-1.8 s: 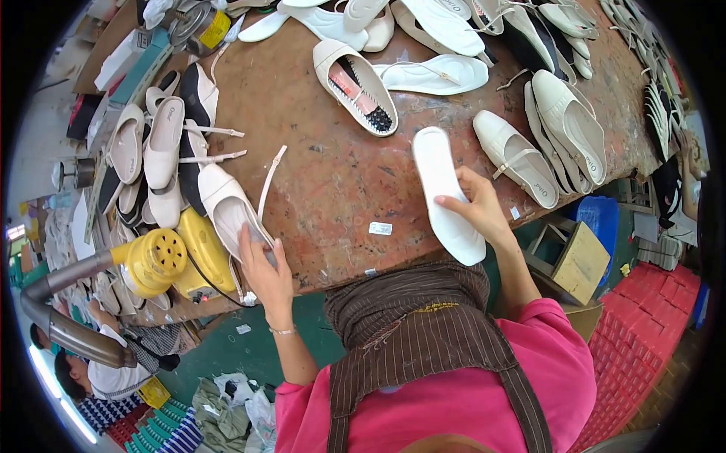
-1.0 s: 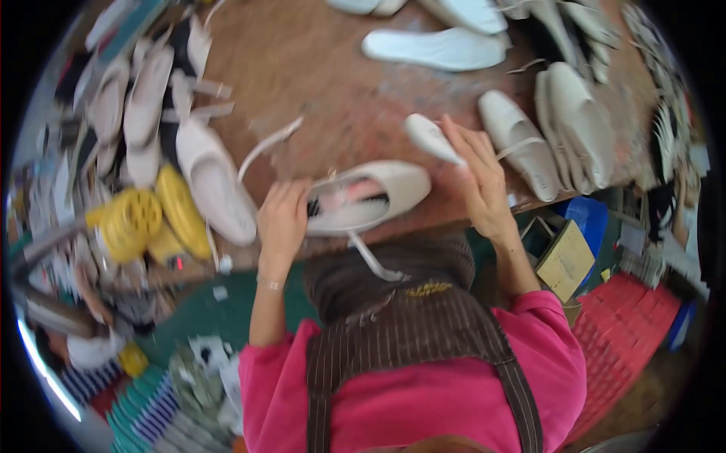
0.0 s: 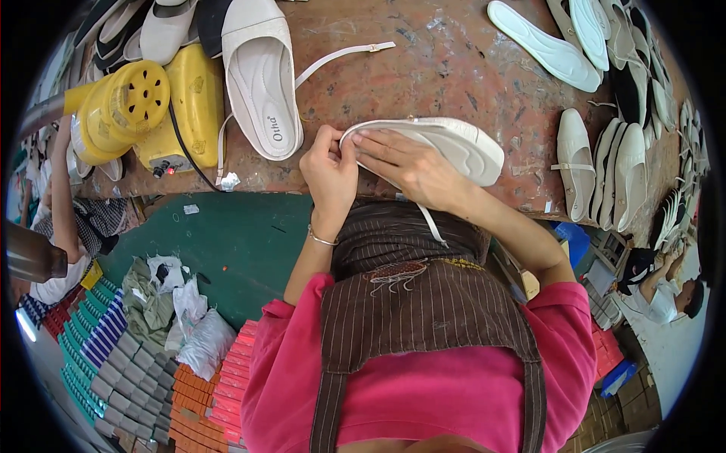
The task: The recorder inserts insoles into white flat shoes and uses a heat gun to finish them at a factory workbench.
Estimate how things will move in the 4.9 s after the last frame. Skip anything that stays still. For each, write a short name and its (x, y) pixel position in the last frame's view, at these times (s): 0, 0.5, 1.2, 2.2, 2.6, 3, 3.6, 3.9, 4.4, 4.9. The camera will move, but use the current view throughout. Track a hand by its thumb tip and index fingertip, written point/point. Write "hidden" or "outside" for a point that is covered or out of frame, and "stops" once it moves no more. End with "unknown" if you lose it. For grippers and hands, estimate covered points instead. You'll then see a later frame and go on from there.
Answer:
cream flat shoe with loose strap: (262, 77) (262, 77) (262, 77) (262, 77) (262, 77) (262, 77) (262, 77) (283, 92) (277, 130) (228, 165)
cream flat shoe with loose strap: (425, 151) (430, 119) (443, 105) (434, 101) (459, 115) (377, 39) (240, 60) (254, 54) (337, 79) (332, 79)
white Otha insole: (420, 153) (418, 124) (434, 113) (440, 121) (444, 125) (364, 66) (236, 78) (256, 77) (351, 105) hidden
nested pair of cream shoes: (630, 176) (630, 176) (630, 176) (630, 176) (630, 176) (612, 158) (624, 167) (638, 172) (549, 65) (514, 113)
left hand: (346, 135)/(342, 142) (364, 151)/(357, 158) (434, 216)/(436, 177) (425, 202)/(429, 173) (418, 161)/(409, 146) (331, 67)/(306, 54) (214, 87)/(195, 90) (234, 89)/(234, 103) (314, 144)/(276, 110) (349, 265)/(292, 145)
right hand: (387, 173)/(364, 156) (448, 116)/(439, 98) (430, 120)/(434, 84) (413, 104)/(424, 79) (458, 142)/(451, 119) (622, 188)/(624, 191) (614, 190)/(623, 187) (629, 201)/(634, 200) (581, 139)/(599, 99) (476, 195)/(511, 159)

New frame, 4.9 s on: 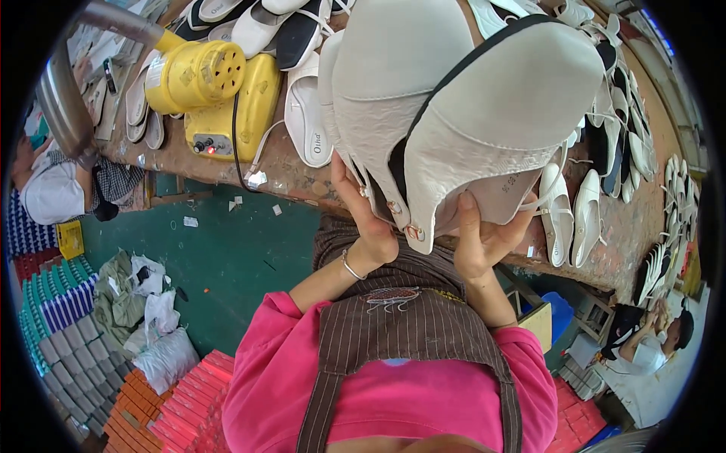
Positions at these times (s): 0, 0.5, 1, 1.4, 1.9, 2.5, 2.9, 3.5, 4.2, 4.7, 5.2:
cream flat shoe with loose strap: (331, 96) (226, 188) (178, 247) (148, 199) (110, 188) (98, 189) (89, 198) hidden hidden hidden hidden
cream flat shoe with loose strap: (386, 91) (263, 175) (207, 229) (193, 189) (170, 174) (156, 174) (145, 182) hidden hidden hidden hidden
nested pair of cream shoes: (493, 130) (309, 130) (173, 247) (160, 202) (134, 194) (126, 206) (121, 218) (83, 165) hidden hidden hidden
left hand: (366, 225)/(333, 145) (320, 247)/(306, 171) (201, 259)/(206, 234) (176, 215)/(187, 195) (152, 203)/(163, 177) (152, 201)/(151, 179) (142, 214)/(144, 185) (87, 175)/(91, 165) (255, 175)/(255, 171) (335, 146)/(336, 149) (373, 169)/(372, 168)
right hand: (467, 192)/(493, 165) (360, 207)/(358, 168) (337, 207)/(318, 202) (436, 146)/(429, 141) stops

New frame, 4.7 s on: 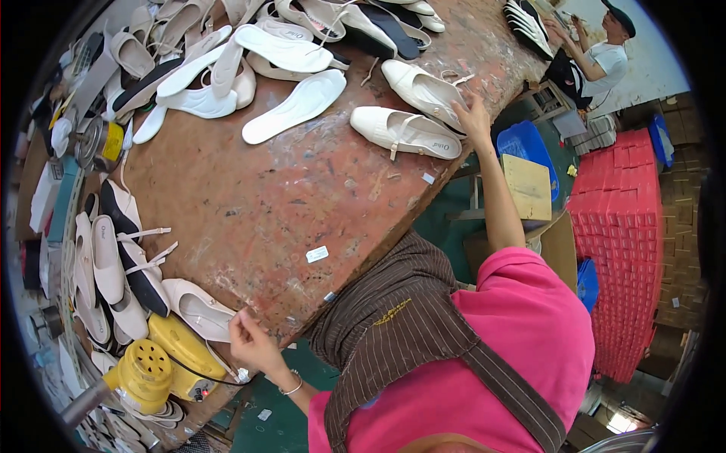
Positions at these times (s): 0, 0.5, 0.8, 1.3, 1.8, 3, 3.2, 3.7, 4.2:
nested pair of cream shoes: (427, 94) (437, 95) (423, 88) (394, 125) (255, 245) (244, 393) (256, 442) (222, 440) (213, 452)
cream flat shoe with buckled strap: (405, 133) (405, 133) (405, 133) (402, 151) (273, 288) (263, 382) (269, 421) (230, 418) (215, 426)
left hand: (241, 316)/(246, 313) (271, 299)/(272, 296) (291, 284)/(289, 276) (306, 282)/(300, 271) (314, 292)/(269, 277) (271, 409)/(263, 389) (279, 446)/(265, 429) (239, 447)/(225, 433) outside/(210, 434)
right hand: (455, 100)/(465, 93) (475, 101)/(475, 95) (461, 100)/(456, 94) (430, 129)/(426, 121) (310, 242)/(312, 228) (293, 396)/(277, 402) (281, 346)/(275, 349) (281, 259)/(278, 259) (281, 252)/(278, 253)

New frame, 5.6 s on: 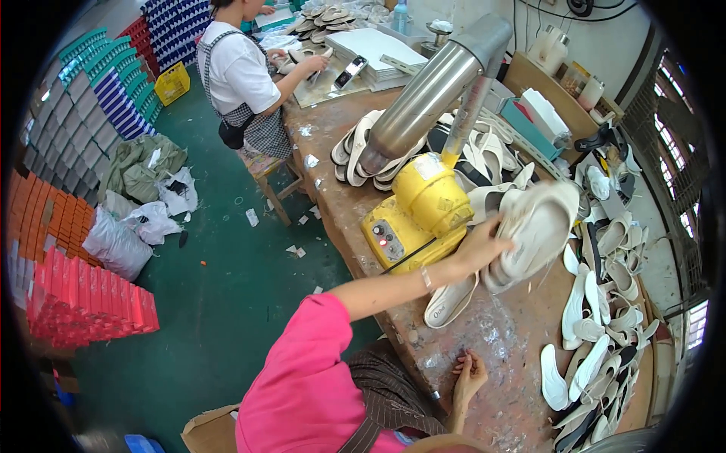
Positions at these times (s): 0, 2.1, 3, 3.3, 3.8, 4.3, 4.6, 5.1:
right hand: (469, 356)/(466, 351) (477, 388)/(481, 382) (458, 363)/(460, 356) (447, 346)/(449, 339) (470, 394)/(477, 390) (499, 439)/(513, 446) (488, 436)/(503, 440) (474, 438)/(493, 441)

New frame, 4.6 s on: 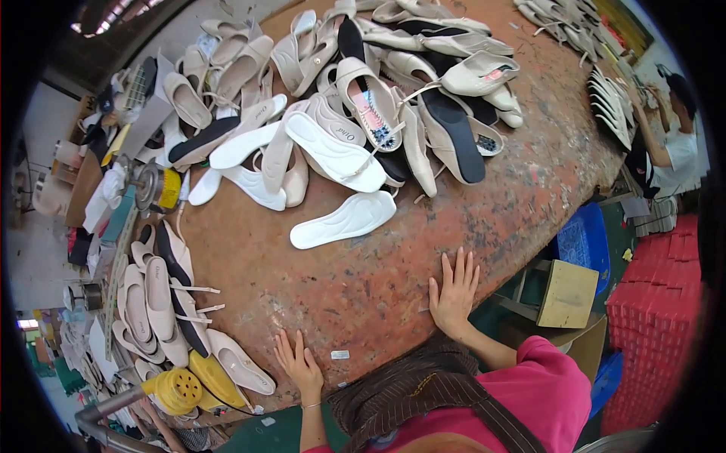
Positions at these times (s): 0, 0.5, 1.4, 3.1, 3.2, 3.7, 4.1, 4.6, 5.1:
cream shoe with black sole: hidden hidden outside outside outside outside (367, 5) (417, 87) (417, 87)
heap of cream shoes: (408, 91) (408, 91) (408, 91) (378, 193) (392, 183) (394, 197) (397, 203) (397, 203) (378, 199)
left hand: (307, 348)/(298, 331) (305, 361)/(297, 344) (267, 151)/(256, 124) (301, 128)/(296, 114) (304, 126)/(299, 112) (308, 120)/(306, 104) (279, 128)/(273, 107) (367, 335)/(354, 345) (367, 298)/(372, 298)
right hand: (433, 281)/(446, 257) (432, 299)/(444, 271) (518, 94)/(516, 83) outside/(359, 4) outside/(362, 3) outside (397, 5)/(392, 6) (506, 98)/(506, 108) (493, 166)/(489, 172)

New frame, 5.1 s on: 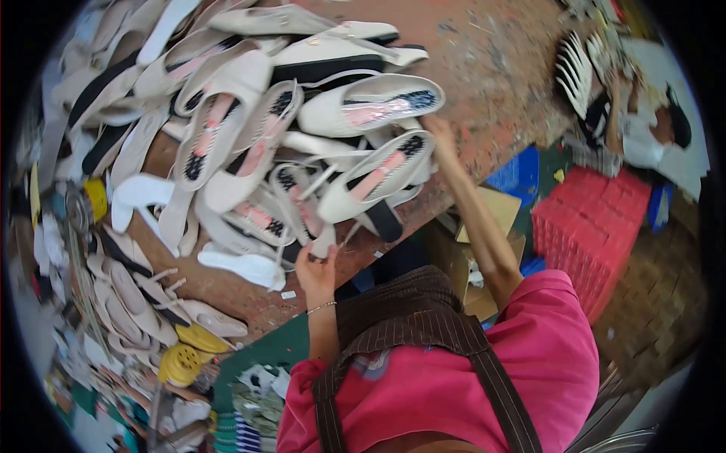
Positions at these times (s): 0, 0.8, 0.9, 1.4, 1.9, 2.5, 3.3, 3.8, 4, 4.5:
heap of cream shoes: (301, 136) (323, 173) stops
open cardboard box of insoles: hidden (434, 319) (434, 319) (397, 312) (409, 323) (417, 364) (409, 357) (403, 329) (403, 314) (403, 314)
bunch of white insoles: hidden (396, 295) (396, 295) (396, 295) (396, 295) (396, 295) (401, 305) (401, 306) (390, 303) (402, 329)
left hand: (302, 245)/(306, 240) (356, 255)/(359, 236) (350, 244)/(353, 224) (367, 243)/(387, 232) (397, 305)/(421, 310) (398, 367)/(400, 369) (397, 362)/(400, 364) (398, 336)/(404, 337) (384, 316)/(394, 315) (350, 285)/(364, 279)
right hand: (422, 117)/(417, 117) (438, 223)/(438, 216) (437, 246)/(442, 241) (339, 298)/(347, 292) (362, 320)/(363, 317) (388, 318)/(402, 318) (395, 298)/(414, 304) (399, 316)/(414, 318) (396, 318)/(403, 320) (402, 344)/(405, 345)

